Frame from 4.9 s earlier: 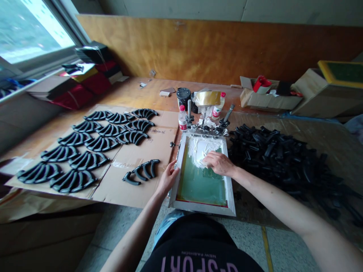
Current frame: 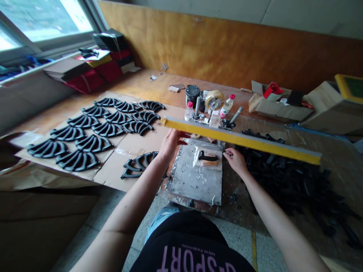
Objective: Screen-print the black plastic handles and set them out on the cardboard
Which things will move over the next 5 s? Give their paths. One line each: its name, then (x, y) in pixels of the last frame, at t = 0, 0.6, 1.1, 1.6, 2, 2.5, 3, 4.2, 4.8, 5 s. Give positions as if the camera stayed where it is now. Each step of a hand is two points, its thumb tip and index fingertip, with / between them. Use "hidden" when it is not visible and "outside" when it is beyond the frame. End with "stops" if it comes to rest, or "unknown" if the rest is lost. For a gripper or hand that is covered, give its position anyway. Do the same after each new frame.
screen-printing frame with yellow edge: (227, 136) (228, 121) (228, 121) (228, 121) (228, 121) (228, 121) (228, 121) (228, 121) (228, 121) (211, 136)
black plastic handle: (147, 159) (147, 159) (143, 158) (138, 156) (138, 155) (136, 157) (131, 157) (140, 141) stops
black plastic handle: (140, 162) (140, 162) (140, 162) (134, 161) (132, 160) (131, 160) (125, 155) (136, 139) stops
black plastic handle: (133, 166) (133, 166) (133, 166) (133, 166) (128, 165) (126, 162) (120, 155) (131, 138) stops
black plastic handle: (130, 175) (130, 175) (130, 175) (130, 175) (127, 172) (120, 166) (114, 156) (125, 138) stops
black plastic handle: (208, 157) (160, 171) (130, 185) (127, 181) (123, 180) (112, 171) (103, 159) (120, 139) stops
black plastic handle: hidden hidden hidden hidden hidden hidden hidden (252, 177) (212, 157) (211, 156)
left hand: (178, 125)/(185, 128) (153, 170)/(162, 176) (127, 183)/(134, 189) (128, 180)/(137, 183) (127, 178)/(136, 182) (119, 170)/(124, 175) (137, 165)/(131, 160) (152, 158)/(147, 154) (172, 128)/(173, 128) (176, 119)/(182, 123)
right hand: (221, 156)/(220, 152) (165, 174)/(162, 171) (142, 168)/(145, 164) (139, 164)/(141, 162) (135, 167)/(141, 161) (135, 168)/(139, 162) (138, 166)/(138, 163) (248, 185)/(248, 185) (205, 160)/(205, 159) (202, 161)/(202, 154)

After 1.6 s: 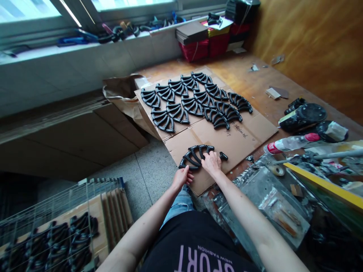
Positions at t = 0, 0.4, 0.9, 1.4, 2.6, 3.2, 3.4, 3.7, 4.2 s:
screen-printing frame with yellow edge: (329, 178) (329, 178) (329, 178) (329, 178) (329, 178) (329, 178) (285, 177) (278, 189) (242, 201)
small wooden squeegee: outside outside outside outside outside outside outside outside (328, 210)
black plastic handle: (208, 152) (209, 151) (208, 153) (206, 151) (231, 148) stops
black plastic handle: (201, 153) (201, 151) (202, 151) (203, 147) (231, 146) stops
black plastic handle: (195, 155) (195, 153) (196, 150) (198, 143) (229, 142) stops
black plastic handle: (190, 159) (190, 157) (190, 149) (193, 140) (223, 138) stops
black plastic handle: (187, 165) (186, 163) (184, 151) (186, 139) (221, 138) stops
left hand: (188, 165)/(192, 173) (189, 163)/(192, 171) (186, 151)/(187, 157) (201, 158)/(198, 148) (220, 164)/(215, 154) (330, 193)/(315, 182) outside/(347, 192) outside/(342, 205) (264, 204)/(256, 183)
right hand: (204, 159)/(204, 156) (199, 159)/(205, 155) (198, 159)/(203, 155) (204, 162)/(203, 156) outside (286, 221)/(284, 218) (281, 219)/(287, 211) unknown

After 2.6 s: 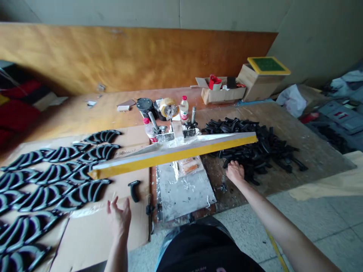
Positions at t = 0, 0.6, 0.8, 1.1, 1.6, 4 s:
screen-printing frame with yellow edge: (180, 150) (180, 150) (185, 143) (185, 152) (188, 179) (190, 141)
small wooden squeegee: (178, 130) (178, 130) (178, 130) (178, 130) (180, 145) (183, 131)
black plastic handle: (228, 162) (186, 167) (183, 168) (183, 169) hidden (127, 202)
left hand: (128, 198)/(118, 197) (129, 162)/(131, 159) (126, 151)/(139, 150) (137, 158)/(145, 156) (160, 184)/(154, 176) (131, 182)/(132, 189)
right hand: (230, 169)/(229, 168) (185, 168)/(184, 168) (182, 171)/(179, 164) unknown

